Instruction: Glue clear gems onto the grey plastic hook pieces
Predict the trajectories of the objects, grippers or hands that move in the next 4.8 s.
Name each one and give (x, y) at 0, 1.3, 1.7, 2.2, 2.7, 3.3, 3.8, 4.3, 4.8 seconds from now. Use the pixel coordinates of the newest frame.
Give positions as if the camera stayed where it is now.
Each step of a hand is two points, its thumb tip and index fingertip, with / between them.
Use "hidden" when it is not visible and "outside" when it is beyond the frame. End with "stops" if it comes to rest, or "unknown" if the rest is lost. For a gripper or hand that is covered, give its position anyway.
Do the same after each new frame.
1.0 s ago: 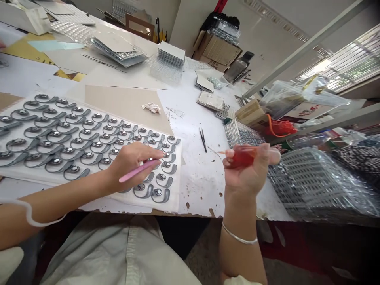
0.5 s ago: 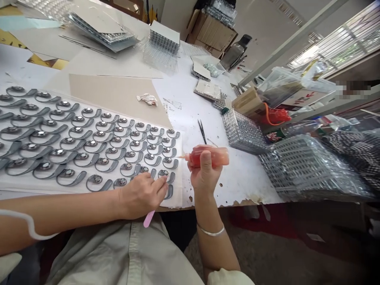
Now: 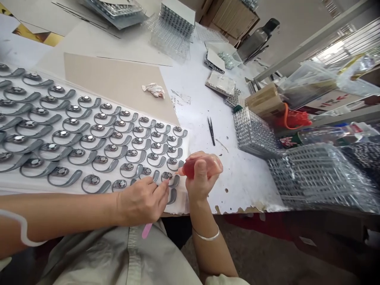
red glue squeeze bottle: (201, 166) (194, 166) (194, 167) (196, 166) (195, 166) (197, 166) (200, 168) (201, 174) (202, 175)
pink tweezers: (148, 226) (148, 228) (148, 228) (148, 228) (148, 227) (147, 227) (147, 225) (146, 224) (144, 218)
right hand: (201, 158)/(192, 163) (186, 157)/(183, 166) (187, 158)/(184, 166) (190, 157)/(186, 166) (186, 158)/(184, 165) (189, 158)/(186, 166) (189, 160)/(188, 168) (187, 167)/(187, 174) (186, 169)/(189, 176)

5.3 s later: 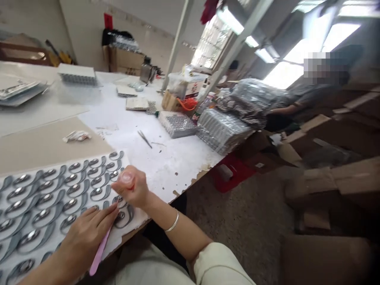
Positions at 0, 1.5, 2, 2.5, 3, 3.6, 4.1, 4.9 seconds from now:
red glue squeeze bottle: (125, 182) (143, 181) (138, 182) (136, 183) (136, 185) (133, 186) (133, 186) (149, 179)
pink tweezers: (102, 244) (95, 212) stops
left hand: (105, 220)/(119, 212) (109, 203)/(114, 200) stops
right hand: (111, 185)/(121, 186) (141, 174)/(143, 178) (132, 178)/(134, 183) (128, 179)/(130, 187) (128, 181)/(130, 186) (126, 184)/(128, 187) (125, 185)/(127, 185) (150, 170)/(145, 174)

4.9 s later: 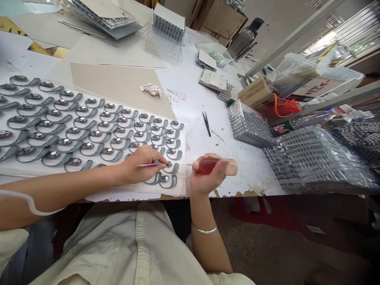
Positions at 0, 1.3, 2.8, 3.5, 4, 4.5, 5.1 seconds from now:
red glue squeeze bottle: (214, 166) (211, 159) (206, 160) (220, 169) (217, 155) (207, 146) (194, 152)
pink tweezers: (151, 165) (172, 184) hidden (134, 216) (127, 215) (154, 207) (154, 209)
left hand: (165, 164)/(168, 166) (163, 179)/(166, 178) unknown
right hand: (224, 159)/(209, 159) (229, 149)/(212, 152) (219, 147)/(209, 155) (230, 158)/(212, 163) (231, 144)/(211, 149) (226, 132)/(206, 138) (197, 144)/(187, 152)

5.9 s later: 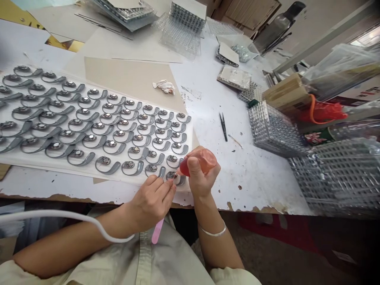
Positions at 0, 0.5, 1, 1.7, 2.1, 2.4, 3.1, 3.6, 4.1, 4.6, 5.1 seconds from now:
red glue squeeze bottle: (197, 163) (196, 163) (197, 162) (197, 162) (198, 162) (203, 163) (200, 162) (201, 163) (203, 164) (204, 167) (209, 184)
pink tweezers: (159, 226) (159, 226) (159, 226) (158, 226) (158, 226) (158, 226) (158, 227) (158, 226) (157, 225) (155, 220) (156, 184)
right hand: (189, 156)/(187, 162) (187, 156)/(187, 162) (187, 155)/(188, 163) (189, 154)/(189, 162) (189, 155)/(189, 162) (196, 154)/(192, 163) (191, 154)/(191, 163) (192, 155)/(191, 164) (192, 156)/(194, 165) (189, 158)/(193, 168) (195, 176)/(199, 176)

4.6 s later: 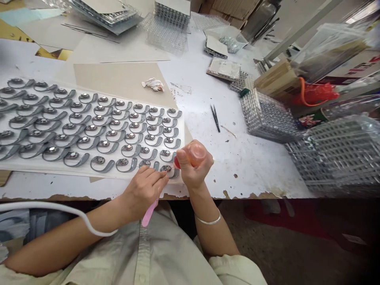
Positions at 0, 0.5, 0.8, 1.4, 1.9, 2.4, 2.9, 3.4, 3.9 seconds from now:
red glue squeeze bottle: (191, 156) (198, 173) (203, 184) (199, 178) (199, 180) (198, 179) (197, 180) (198, 181) (196, 179)
pink tweezers: (150, 211) (149, 178) (146, 178) (145, 175) stops
left hand: (164, 180)/(169, 179) (163, 173)/(166, 178) (162, 173)/(166, 177) stops
right hand: (177, 149)/(182, 158) (184, 165)/(189, 166) (194, 175)/(197, 172) (195, 170)/(194, 171) (194, 171)/(194, 173) (194, 171)/(192, 173) (192, 172)/(189, 173) stops

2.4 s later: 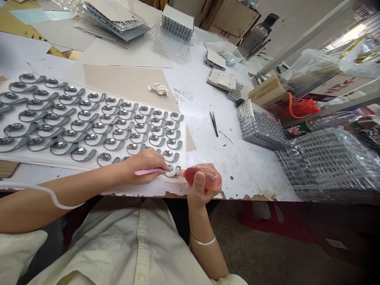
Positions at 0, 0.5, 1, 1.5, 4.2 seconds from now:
red glue squeeze bottle: (201, 177) (200, 178) (201, 179) (199, 177) (232, 156)
left hand: (166, 171)/(169, 172) (164, 170)/(169, 173) (164, 170)/(169, 172) (164, 170)/(169, 172) outside
right hand: (196, 170)/(195, 172) (195, 171)/(192, 172) (198, 172)/(193, 173) (195, 173)/(192, 172) (201, 143)/(200, 139)

